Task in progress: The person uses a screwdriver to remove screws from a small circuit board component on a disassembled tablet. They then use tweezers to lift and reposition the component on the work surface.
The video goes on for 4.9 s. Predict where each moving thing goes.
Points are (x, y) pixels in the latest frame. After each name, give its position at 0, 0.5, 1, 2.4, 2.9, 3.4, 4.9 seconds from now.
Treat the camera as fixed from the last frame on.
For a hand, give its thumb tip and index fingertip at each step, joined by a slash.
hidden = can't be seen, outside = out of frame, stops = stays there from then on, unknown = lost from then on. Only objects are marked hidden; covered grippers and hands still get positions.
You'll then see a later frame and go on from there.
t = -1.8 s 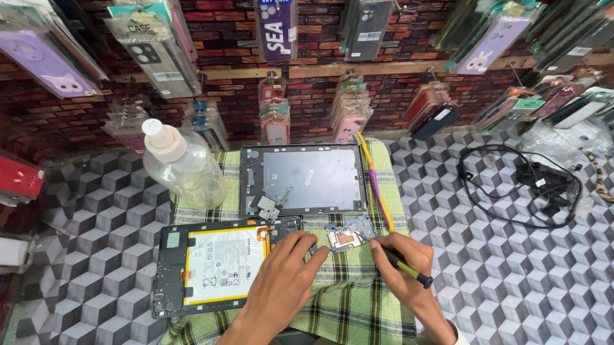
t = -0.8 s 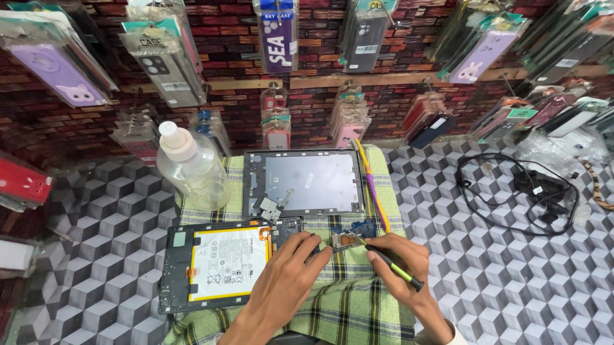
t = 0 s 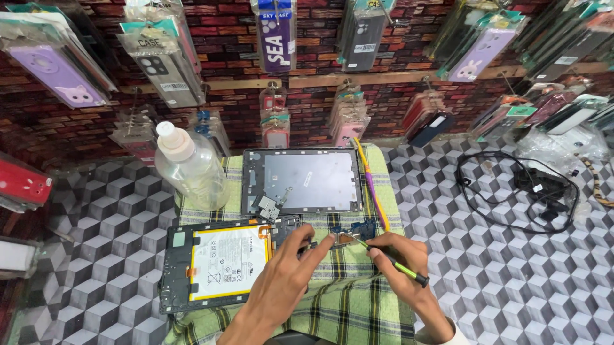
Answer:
black and green screwdriver: (397, 265) (390, 268) (390, 269) (384, 277) stops
left hand: (301, 266)/(327, 235) (295, 268)/(319, 224) stops
right hand: (373, 250)/(371, 243) (367, 253)/(364, 245) (369, 255)/(367, 248) (361, 263)/(362, 258) stops

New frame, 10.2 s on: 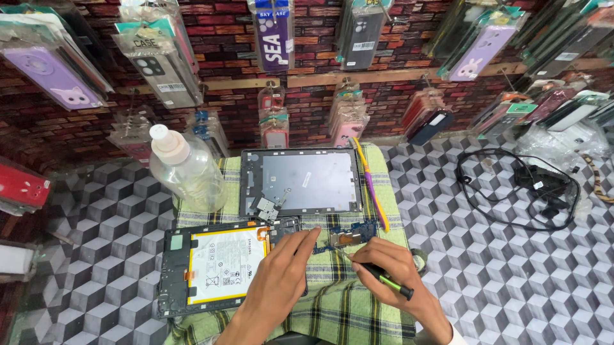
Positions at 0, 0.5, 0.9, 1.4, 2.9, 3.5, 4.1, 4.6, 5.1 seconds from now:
black and green screwdriver: (380, 277) (380, 277) (379, 277) (378, 277) (375, 280) (370, 281) stops
right hand: (355, 267)/(357, 262) (356, 266)/(357, 261) (354, 266)/(356, 260) (353, 268)/(355, 261) (350, 271)/(348, 258) (346, 272)/(344, 259) (342, 273)/(341, 258) stops

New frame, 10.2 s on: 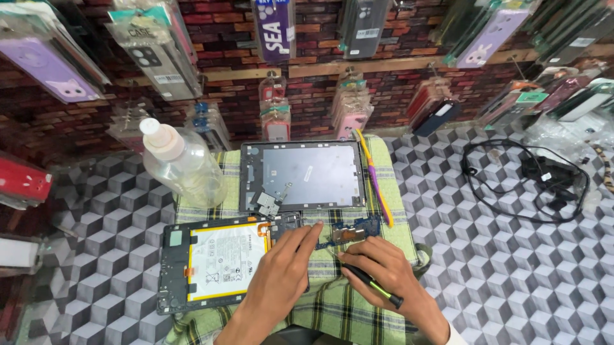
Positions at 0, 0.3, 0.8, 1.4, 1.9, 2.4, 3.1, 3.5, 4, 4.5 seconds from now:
black and green screwdriver: (371, 282) (372, 282) (371, 281) (370, 287) (369, 287) (369, 285) (374, 291) (353, 304) (341, 306) (309, 280)
black soldering iron: hidden hidden hidden hidden hidden (508, 292) (508, 292) (508, 292) (498, 290) (477, 315)
left hand: (298, 267)/(317, 223) (299, 268)/(318, 224) (299, 265)/(317, 224) (298, 269)/(317, 228) (298, 269)/(317, 227) (298, 267)/(316, 227) (298, 268)/(320, 225) (350, 328)/(360, 302) (337, 305)/(343, 292) (310, 281)/(319, 263)
right hand: (345, 271)/(342, 258) (346, 271)/(343, 257) (346, 272)/(344, 259) (345, 276)/(343, 262) (344, 277)/(342, 262) (343, 275)/(341, 262) (348, 275)/(347, 262) (430, 288)/(436, 277) (501, 300)/(499, 286) (441, 278)/(447, 273)

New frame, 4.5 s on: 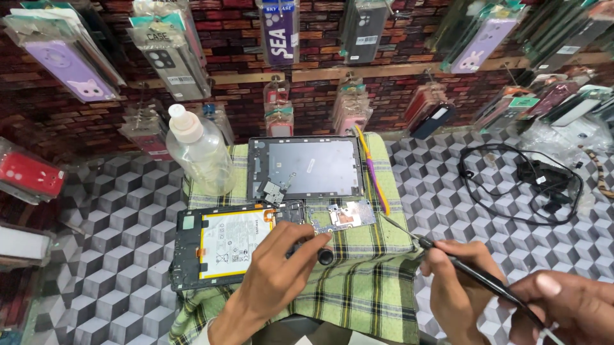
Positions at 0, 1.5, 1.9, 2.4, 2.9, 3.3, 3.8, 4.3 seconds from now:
black and green screwdriver: (313, 252) (290, 208) stops
black soldering iron: (462, 265) (415, 253) (405, 249) (398, 242) (401, 239) (403, 241) (399, 241) (405, 242)
left hand: (313, 255)/(322, 235) (290, 210)/(296, 207) stops
right hand: (436, 254)/(441, 250) (387, 242)/(382, 236) (377, 241)/(380, 242) (371, 237)/(376, 242) (379, 235)/(385, 245) (378, 234)/(385, 244) (374, 240)/(375, 232) (379, 233)/(380, 233)

